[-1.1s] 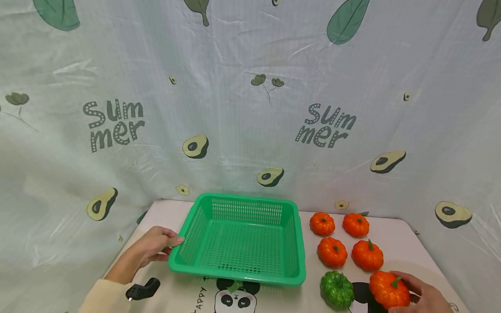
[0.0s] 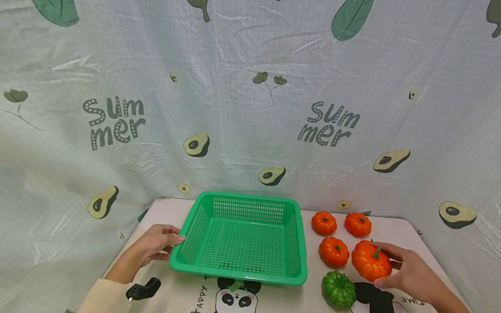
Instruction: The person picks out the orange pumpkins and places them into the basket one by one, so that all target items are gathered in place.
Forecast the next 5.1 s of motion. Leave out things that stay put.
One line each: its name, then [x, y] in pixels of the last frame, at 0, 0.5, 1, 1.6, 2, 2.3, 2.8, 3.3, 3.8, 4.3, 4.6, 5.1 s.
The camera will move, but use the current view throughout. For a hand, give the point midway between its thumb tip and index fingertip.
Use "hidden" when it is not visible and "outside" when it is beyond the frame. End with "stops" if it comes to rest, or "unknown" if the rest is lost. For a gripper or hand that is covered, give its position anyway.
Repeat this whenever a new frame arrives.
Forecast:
orange pumpkin with green stem: [371, 261] [358, 251] [340, 245] [320, 238] [305, 233] [296, 231] [283, 224] [273, 220] [264, 216] [254, 213] [249, 212] [241, 210]
right hand: [367, 260] [354, 251] [336, 245] [317, 238] [301, 232] [293, 230] [279, 224] [269, 219] [261, 217] [251, 213] [247, 212] [239, 209]

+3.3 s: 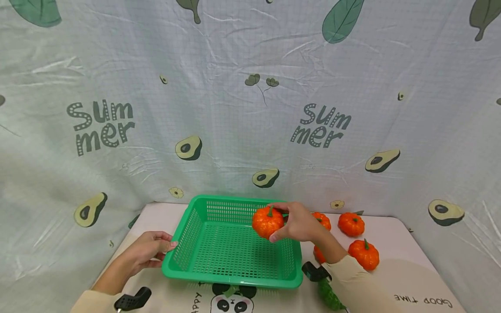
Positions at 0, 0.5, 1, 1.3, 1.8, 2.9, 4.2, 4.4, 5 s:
orange pumpkin with green stem: [268, 223] [259, 219] [249, 216] [244, 215] [235, 214] [224, 213] [219, 215] [218, 216] [217, 220]
right hand: [263, 222] [255, 220] [245, 217] [241, 216] [233, 213] [220, 214] [215, 215] [215, 216] [214, 221]

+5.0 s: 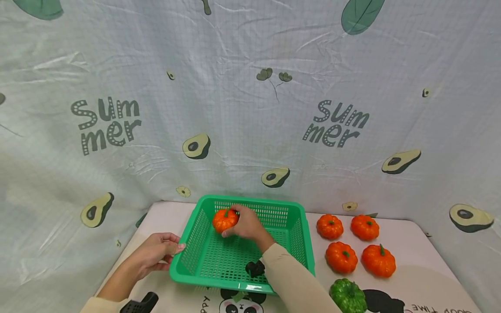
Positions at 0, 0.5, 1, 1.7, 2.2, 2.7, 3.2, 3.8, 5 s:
right hand: [222, 222] [222, 225] [223, 228] [238, 214] [254, 212] [272, 214] [296, 221] [320, 232] [381, 249]

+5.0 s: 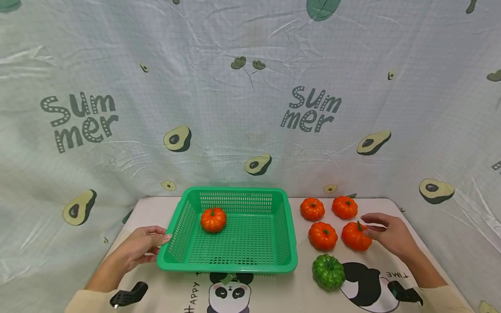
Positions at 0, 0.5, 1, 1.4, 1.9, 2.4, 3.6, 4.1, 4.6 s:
orange pumpkin with green stem: [356, 236] [357, 235] [357, 235] [357, 233] [358, 233] [356, 231] [344, 226] [336, 225] [329, 225]
right hand: [358, 225] [355, 232] [352, 233] [352, 232] [354, 231] [351, 230] [338, 226] [331, 224] [323, 221]

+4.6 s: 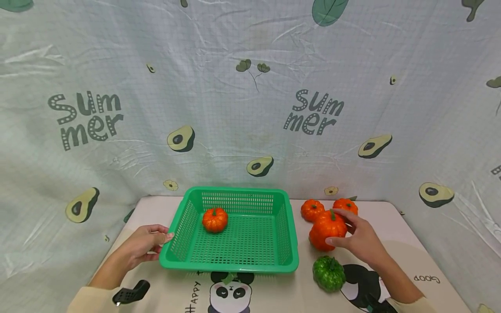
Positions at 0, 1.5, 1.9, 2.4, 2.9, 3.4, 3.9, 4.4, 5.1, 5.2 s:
orange pumpkin with green stem: [330, 226] [302, 219] [294, 219] [283, 217] [272, 217] [263, 215] [254, 212] [248, 211] [245, 205] [244, 204]
right hand: [324, 223] [297, 217] [289, 217] [278, 216] [267, 215] [258, 213] [249, 211] [243, 210] [239, 204] [239, 203]

